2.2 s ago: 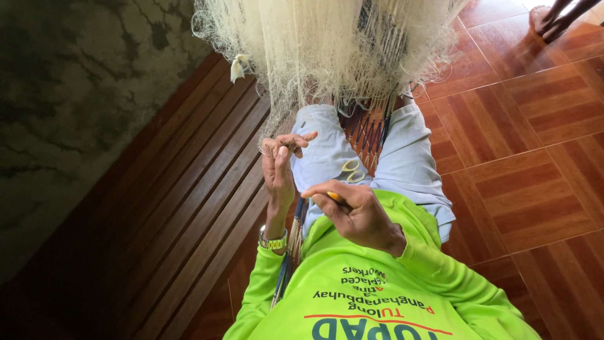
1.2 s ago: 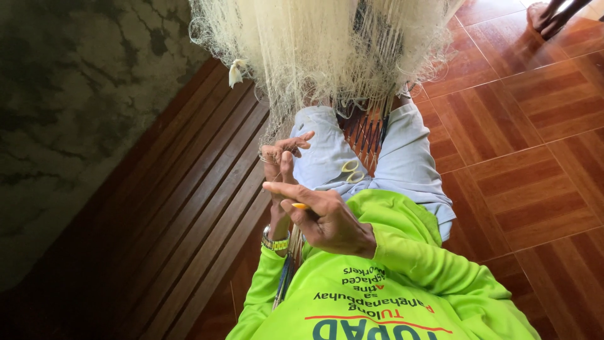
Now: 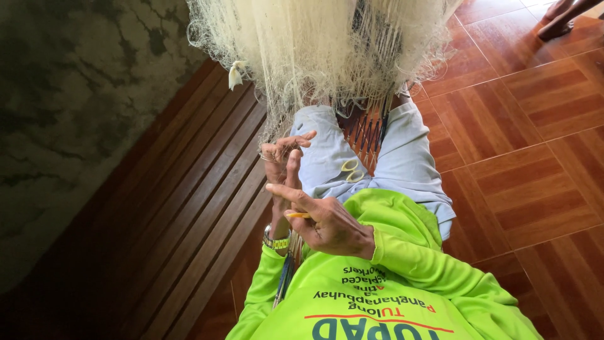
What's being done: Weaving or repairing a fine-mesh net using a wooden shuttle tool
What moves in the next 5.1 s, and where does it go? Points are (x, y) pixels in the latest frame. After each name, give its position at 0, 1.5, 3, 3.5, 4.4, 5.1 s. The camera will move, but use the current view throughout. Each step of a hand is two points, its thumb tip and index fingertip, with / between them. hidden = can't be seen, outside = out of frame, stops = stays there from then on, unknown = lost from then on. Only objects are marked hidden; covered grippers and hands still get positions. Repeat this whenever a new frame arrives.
yellowish wooden netting shuttle: (304, 215) (321, 187) (313, 211) (313, 149) (305, 146) (301, 144)
white fine-mesh net: (318, 55) (310, 60) (308, 62) (316, 54) stops
left hand: (291, 161)/(294, 159) (264, 149)/(262, 158) (261, 146)/(259, 157) (273, 146)/(272, 157) stops
right hand: (291, 216)/(273, 183) (305, 197)/(295, 179) (315, 204)/(311, 203) (321, 150)/(319, 143) (316, 147)/(316, 145) (309, 143)/(308, 144)

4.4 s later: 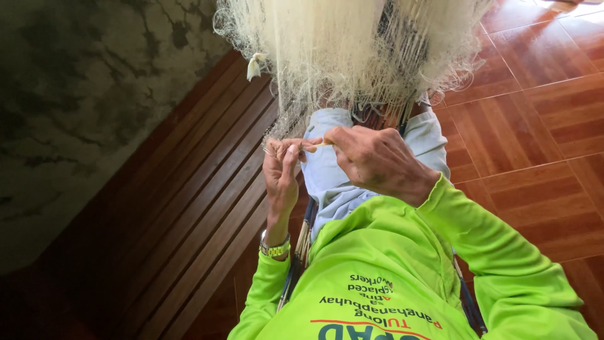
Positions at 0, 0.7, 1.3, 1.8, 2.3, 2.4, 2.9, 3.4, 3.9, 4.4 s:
yellowish wooden netting shuttle: (325, 144) (320, 142) (322, 144) (321, 146) (317, 155) (310, 159) (307, 173) (315, 168) (348, 178) (348, 182)
white fine-mesh net: (342, 55) (343, 52) (344, 55) (343, 55) (343, 55) (345, 54) (346, 54) (347, 57) (353, 58) (350, 63)
left hand: (291, 146)/(290, 157) (293, 145)/(292, 155) (293, 146)/(294, 155) (294, 147)/(295, 156) (302, 151)/(299, 159) (305, 151)/(301, 160) (309, 153)/(300, 163) (325, 152)/(323, 161) (334, 153)/(331, 156) (335, 151)/(332, 162)
right hand: (335, 146)/(336, 144) (329, 142)/(327, 143) (331, 146)/(333, 148) (332, 145)/(329, 146) (318, 160)/(312, 146) (313, 163)/(308, 146) (306, 172)/(299, 168) (322, 168)/(312, 165) (345, 181)/(336, 179) (350, 175)/(338, 172)

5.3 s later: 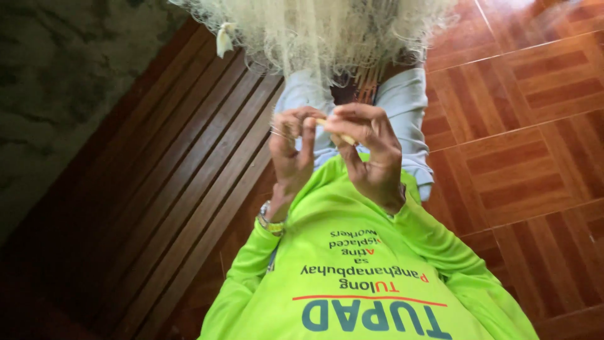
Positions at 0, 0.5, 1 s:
yellowish wooden netting shuttle: (337, 131) (337, 139) (355, 134)
left hand: (314, 120)/(304, 140) (317, 124)/(309, 145) (326, 130)/(323, 120)
right hand: (331, 135)/(323, 129) (337, 142)/(328, 136) (355, 145)/(355, 138)

